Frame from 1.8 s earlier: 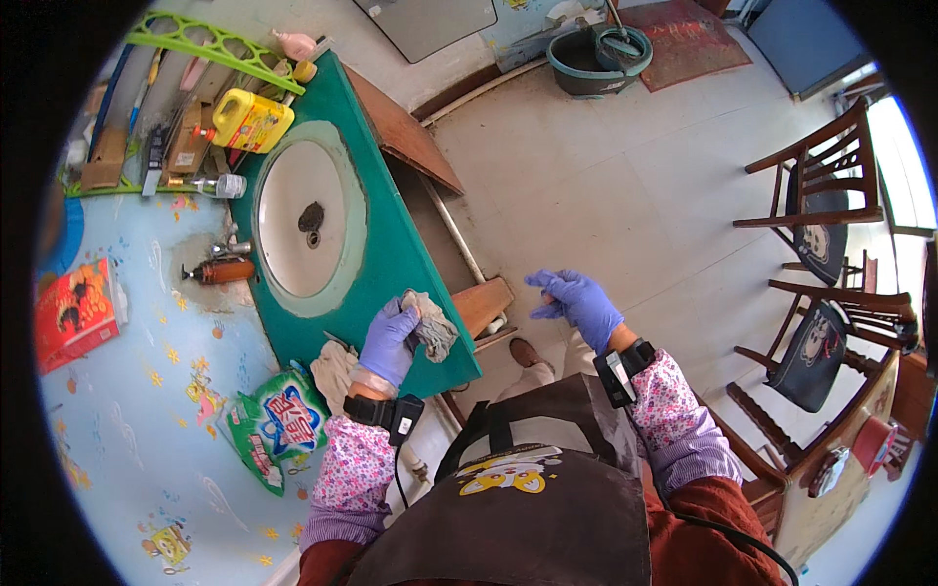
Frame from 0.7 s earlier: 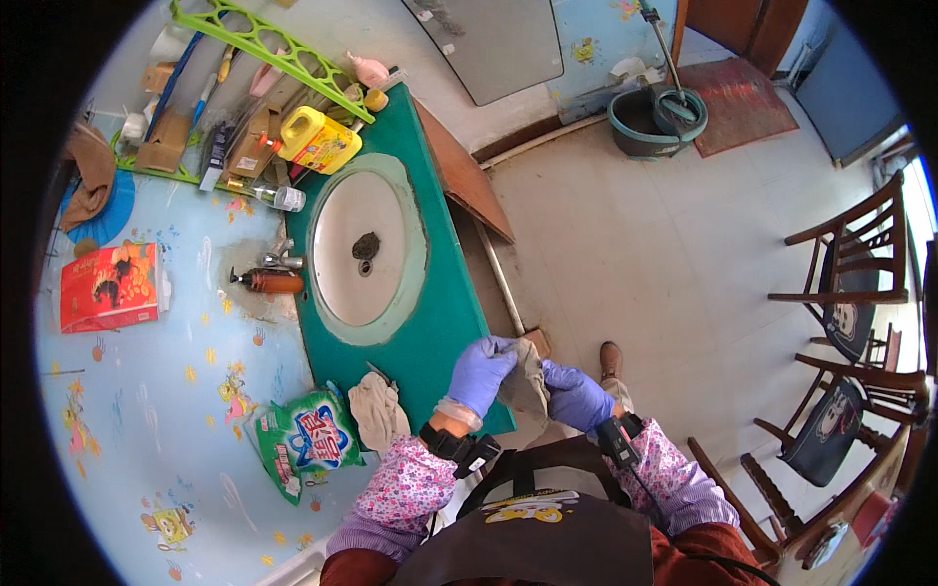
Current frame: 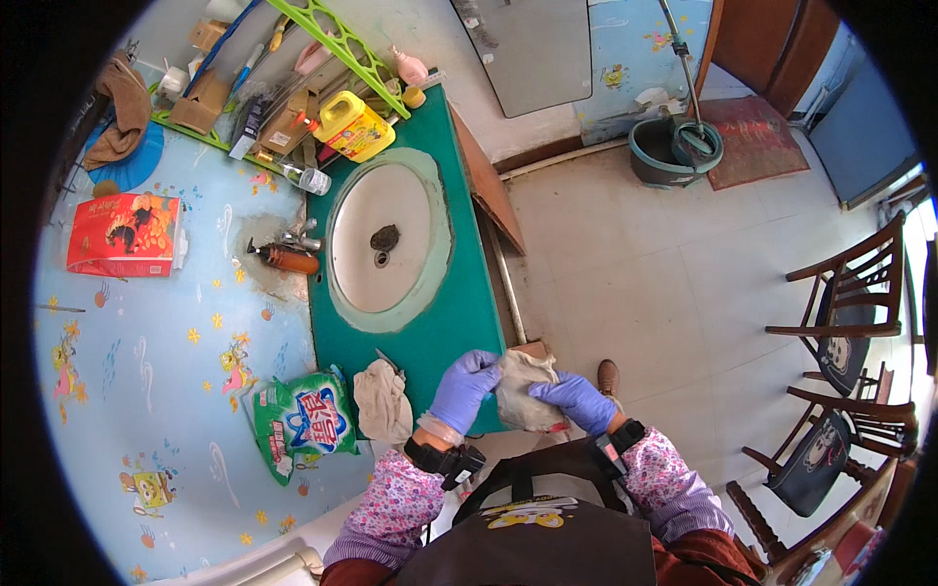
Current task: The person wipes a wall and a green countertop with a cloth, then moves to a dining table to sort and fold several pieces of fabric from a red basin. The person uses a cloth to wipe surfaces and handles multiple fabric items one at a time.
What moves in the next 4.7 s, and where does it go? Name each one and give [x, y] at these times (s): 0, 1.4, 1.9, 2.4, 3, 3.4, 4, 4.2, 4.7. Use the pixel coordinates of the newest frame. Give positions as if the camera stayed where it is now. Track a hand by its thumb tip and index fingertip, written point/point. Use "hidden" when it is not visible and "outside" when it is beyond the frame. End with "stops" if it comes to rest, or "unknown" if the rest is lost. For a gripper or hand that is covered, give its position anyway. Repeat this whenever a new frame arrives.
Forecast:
small grey wiping cloth: [525, 391] [590, 366] [562, 369] [498, 388] [492, 372] [466, 251] [468, 352] [485, 351] [499, 351]
left hand: [499, 368]/[502, 367] [493, 376]/[446, 337] [498, 372]/[451, 333] [452, 354]/[425, 330] [475, 384]/[441, 349] [472, 392]/[439, 356] [435, 315]/[417, 297] [431, 323]/[415, 306] [444, 327]/[423, 310]
right hand: [529, 393]/[519, 384] [602, 352]/[591, 345] [569, 353]/[564, 345] [504, 414]/[499, 396] [500, 387]/[489, 372] [451, 261]/[445, 253] [463, 365]/[461, 359] [464, 371]/[457, 357] [473, 378]/[470, 371]

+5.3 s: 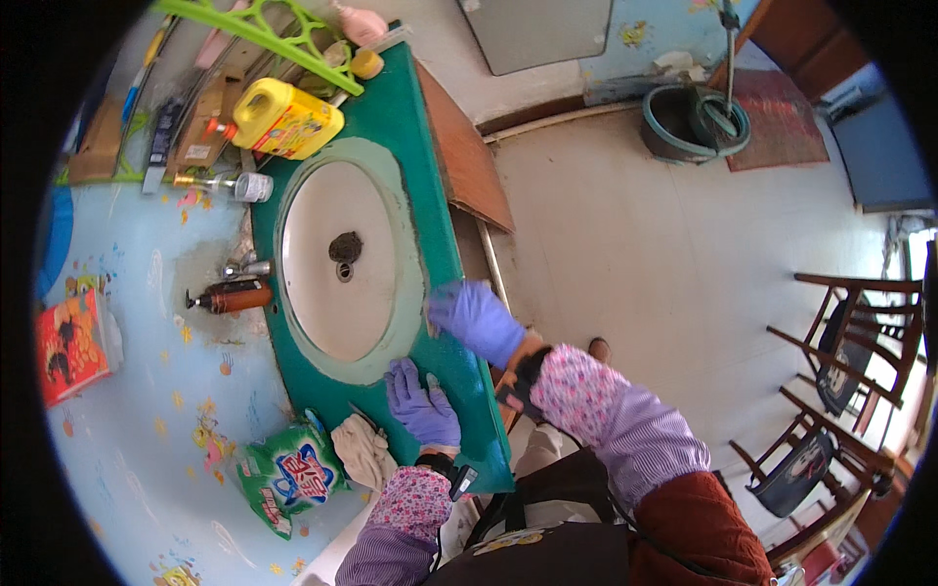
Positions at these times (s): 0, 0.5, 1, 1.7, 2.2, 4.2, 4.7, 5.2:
small grey wiping cloth: [440, 311] [454, 229] [480, 415] [450, 278] [408, 110] [496, 374] [379, 376] [433, 441]
left hand: [431, 382]/[407, 362] [438, 376]/[411, 356] [434, 372]/[407, 353] [444, 371]/[415, 353] [454, 387]/[424, 370] [429, 429]/[401, 421] [475, 456]/[470, 470] [470, 477]/[474, 448]
right hand: [446, 327]/[443, 319] [431, 245]/[432, 245] [479, 426]/[483, 420] [456, 278]/[454, 275] [407, 108]/[410, 109] [498, 395]/[488, 401] [379, 377]/[383, 377] [439, 439]/[439, 441]

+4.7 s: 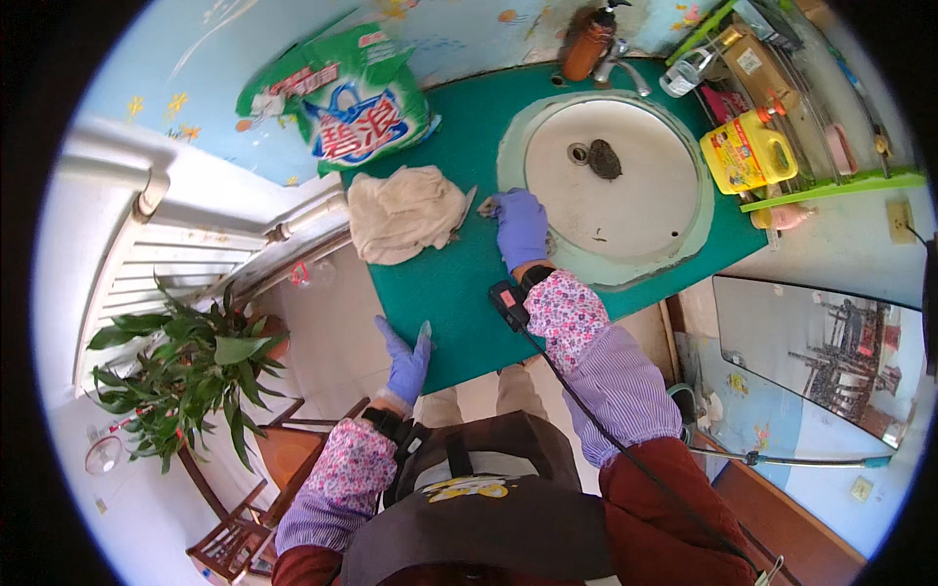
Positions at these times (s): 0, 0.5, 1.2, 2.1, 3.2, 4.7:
small grey wiping cloth: [495, 209] [431, 282] [571, 294] [687, 233] [734, 236] [755, 343]
left hand: [424, 330]/[386, 315] [394, 328]/[418, 317] [408, 334]/[393, 324] [402, 317]/[368, 315] [380, 317]/[359, 328] [687, 280]/[681, 274]
right hand: [496, 213]/[492, 213] [438, 290]/[433, 289] [569, 294]/[561, 292] [689, 238]/[687, 230] [739, 236]/[738, 235] [766, 342]/[757, 324]

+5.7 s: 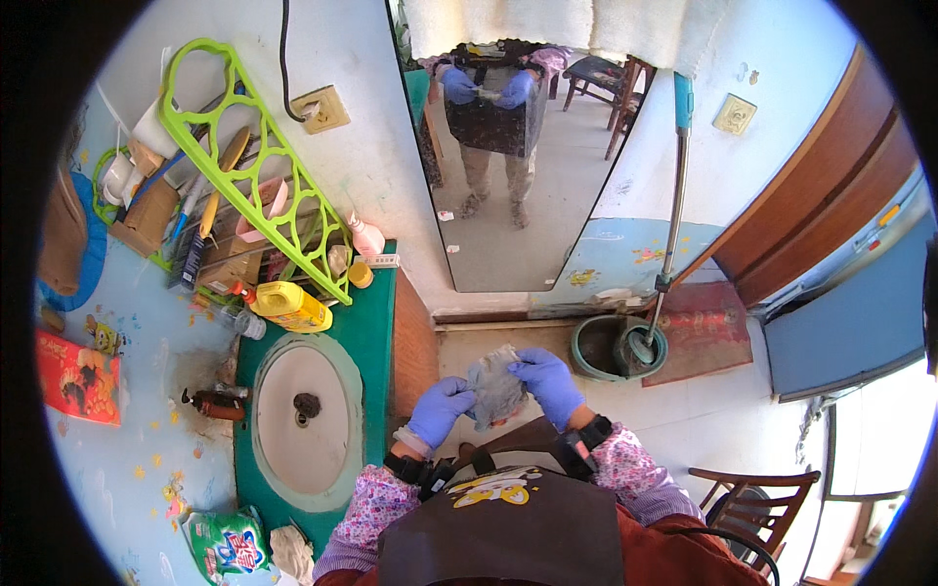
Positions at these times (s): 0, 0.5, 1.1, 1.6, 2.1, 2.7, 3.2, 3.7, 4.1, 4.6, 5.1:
small grey wiping cloth: [495, 387] [528, 399] [541, 380] [546, 360] [515, 365] [488, 375] [509, 373] [468, 419] [371, 361] [370, 354] [378, 307]
left hand: [474, 399]/[478, 396] [512, 388]/[537, 375] [528, 368]/[542, 356] [534, 356]/[544, 330] [514, 349]/[517, 328] [473, 354]/[485, 344] [491, 367]/[504, 353] [440, 412]/[447, 403] [384, 376]/[372, 367] [395, 348]/[358, 341] [405, 302]/[375, 286]
right hand: [509, 368]/[506, 362] [541, 374]/[532, 363] [620, 379]/[613, 377] [619, 487]/[630, 480] [616, 507]/[614, 498] [620, 502]/[617, 499] [604, 410]/[601, 406] [493, 400]/[481, 394] [543, 413]/[542, 412] [568, 419]/[565, 423] [559, 430]/[558, 432]

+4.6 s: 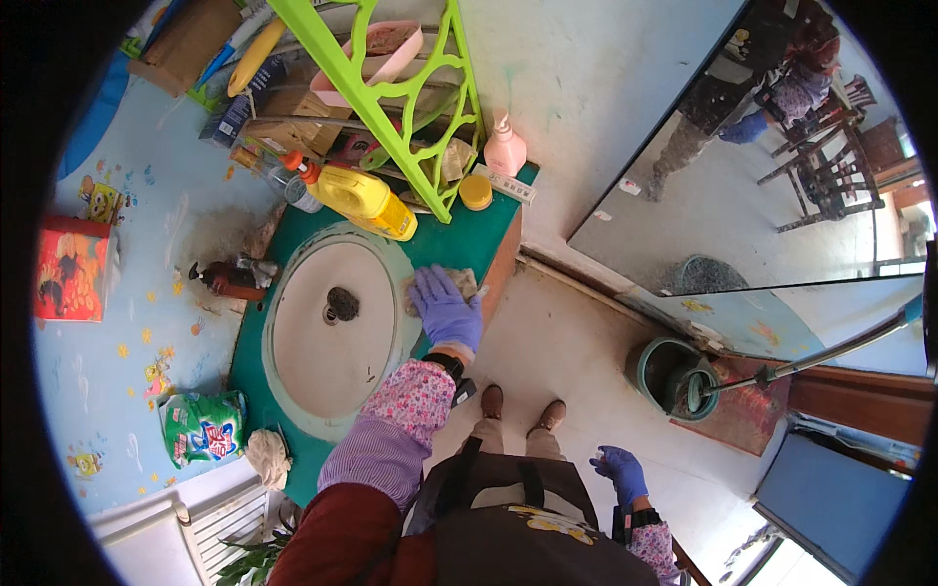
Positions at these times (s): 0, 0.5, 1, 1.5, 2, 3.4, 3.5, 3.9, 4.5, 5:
small grey wiping cloth: [444, 287] [477, 232] [449, 313] [359, 469] [338, 442] [264, 349] [265, 345] [268, 308] [297, 399] [364, 414]
left hand: [476, 291]/[436, 265] [513, 242]/[485, 207] [471, 331]/[449, 294] [382, 457]/[344, 462] [359, 426]/[324, 423] [281, 351]/[265, 342] [280, 339]/[266, 331] [272, 321]/[267, 308] [309, 412]/[298, 395] [384, 432]/[362, 419]
right hand: [609, 452]/[601, 450] [594, 458]/[590, 455] [595, 449]/[592, 445] [604, 430]/[600, 429] [580, 423]/[578, 425] [551, 422]/[550, 420] [543, 422]/[543, 419] [542, 427]/[538, 417] [486, 363]/[483, 359] [396, 392]/[380, 384]

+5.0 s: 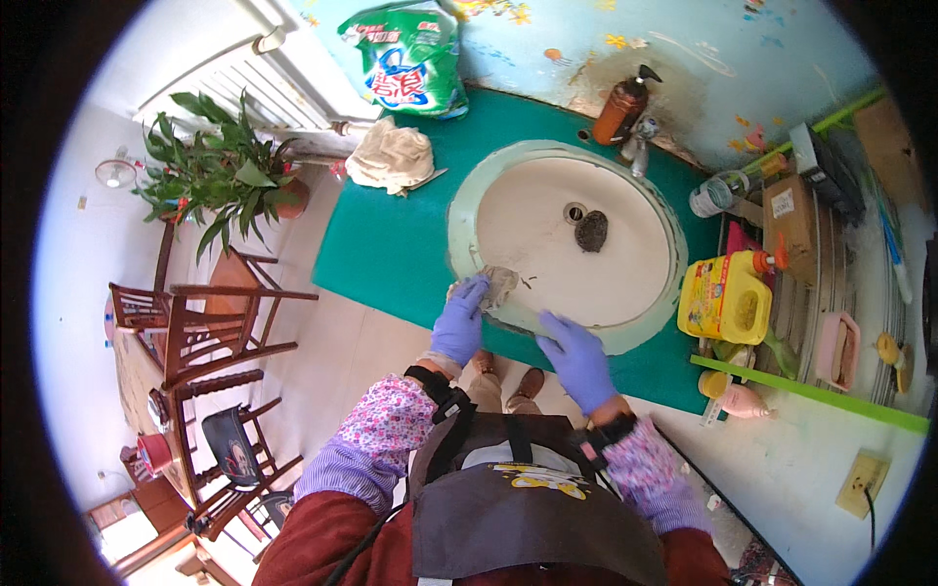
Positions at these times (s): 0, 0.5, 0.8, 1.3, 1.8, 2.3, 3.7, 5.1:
small grey wiping cloth: [491, 286] [450, 249] [442, 246] [514, 329] [641, 351] [570, 346] [415, 272] [594, 357]
left hand: [476, 311]/[485, 284] [398, 280]/[352, 277] [398, 280]/[353, 276] [410, 283]/[356, 282] [420, 280]/[361, 279] [423, 282]/[368, 279] [404, 353]/[374, 324] [428, 389]/[419, 380]
right hand: [543, 342]/[545, 320] [458, 244]/[458, 247] [452, 238]/[456, 242] [528, 333]/[527, 326] [648, 362]/[650, 352] [588, 345]/[586, 347] [416, 265]/[420, 268] [598, 358]/[594, 357]

